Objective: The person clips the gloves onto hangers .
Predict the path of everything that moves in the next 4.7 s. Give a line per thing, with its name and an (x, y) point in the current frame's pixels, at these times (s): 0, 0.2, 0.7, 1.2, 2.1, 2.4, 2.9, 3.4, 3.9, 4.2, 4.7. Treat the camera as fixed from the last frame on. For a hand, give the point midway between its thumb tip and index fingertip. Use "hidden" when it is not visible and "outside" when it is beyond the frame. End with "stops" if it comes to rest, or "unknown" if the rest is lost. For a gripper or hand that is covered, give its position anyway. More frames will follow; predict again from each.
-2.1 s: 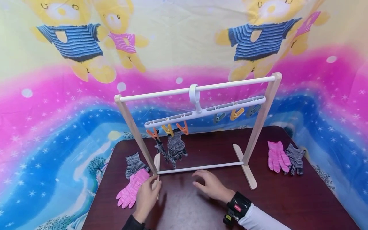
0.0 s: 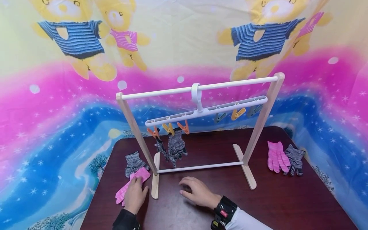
pink knit glove: (131, 185) (131, 185) (131, 184) (131, 183) (133, 177) (135, 173) (135, 174) (138, 176) (144, 179) (148, 179) (152, 180)
left hand: (145, 183) (145, 182) (143, 179) (142, 178) (135, 176) (133, 173) (131, 176) (136, 178) (141, 178) (144, 178) (149, 181)
right hand: (181, 189) (181, 189) (180, 189) (181, 188) (181, 186) (181, 184) (183, 182) (183, 181) (186, 179) (187, 178) (189, 176)

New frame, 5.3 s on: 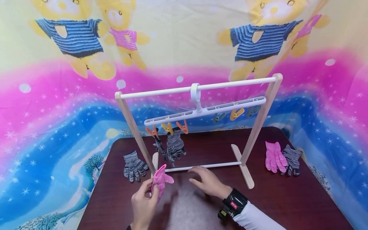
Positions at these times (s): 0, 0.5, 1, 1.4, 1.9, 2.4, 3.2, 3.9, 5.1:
pink knit glove: (160, 181) (168, 181) (172, 178) (175, 176) (180, 171) (181, 167) (182, 163) (183, 157) (184, 154)
left hand: (157, 184) (165, 183) (169, 180) (173, 177) (178, 172) (179, 167) (180, 160) (180, 154) (182, 148)
right hand: (190, 176) (194, 174) (198, 169) (200, 166) (202, 161) (201, 154) (197, 144) (192, 131) (181, 129)

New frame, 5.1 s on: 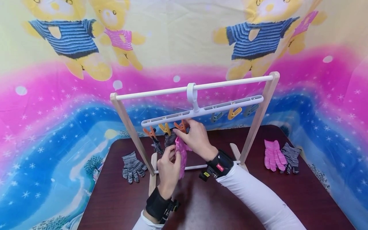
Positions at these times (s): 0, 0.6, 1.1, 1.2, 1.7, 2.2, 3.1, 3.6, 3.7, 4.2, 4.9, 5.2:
right hand: (179, 129) (177, 129) (176, 128) (176, 128) (176, 128) (176, 129) (173, 129) stops

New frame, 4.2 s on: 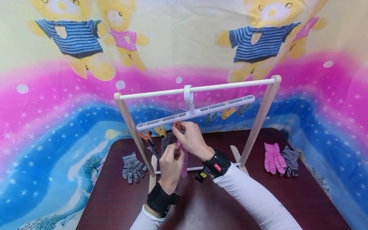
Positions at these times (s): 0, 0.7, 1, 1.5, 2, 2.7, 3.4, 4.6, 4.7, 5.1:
pink knit glove: (183, 157) (184, 157) (184, 157) (184, 156) (184, 155) (185, 152) (183, 149) stops
left hand: (183, 148) (184, 149) (184, 150) (184, 149) (183, 149) (183, 150) (183, 153) (184, 161) (184, 162) (185, 165)
right hand: (175, 131) (174, 130) (173, 130) (173, 130) (173, 130) (178, 129) (185, 131) (194, 143) (195, 144) (198, 149)

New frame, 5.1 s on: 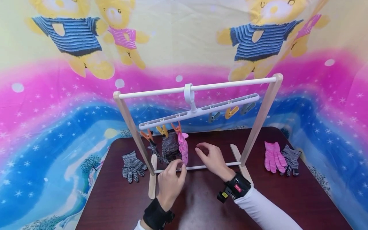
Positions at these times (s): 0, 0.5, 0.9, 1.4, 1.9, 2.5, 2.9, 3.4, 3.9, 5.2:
left hand: (185, 164) (186, 167) (187, 170) (190, 174) (196, 176) (203, 177) (207, 178) (209, 180) (213, 182) (226, 183)
right hand: (198, 148) (200, 153) (201, 157) (204, 160) (209, 162) (219, 162) (227, 165) (238, 167) (249, 167) (270, 157)

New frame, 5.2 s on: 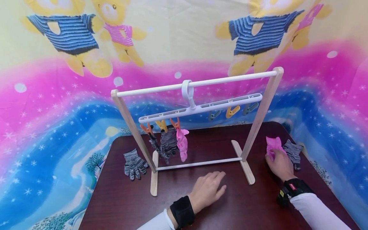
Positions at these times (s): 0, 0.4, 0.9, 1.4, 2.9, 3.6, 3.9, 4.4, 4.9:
pink knit glove: (274, 149) (274, 148) (271, 149) (267, 151) (270, 148) (272, 149) (273, 148) (271, 148) (266, 150)
left hand: (227, 180) (228, 182) (228, 182) (228, 183) (224, 177) (218, 174) (215, 172) (208, 168) (204, 167)
right hand: (271, 153) (275, 150) (271, 157) (270, 161) (274, 149) (277, 150) (278, 149) (278, 149) (272, 152)

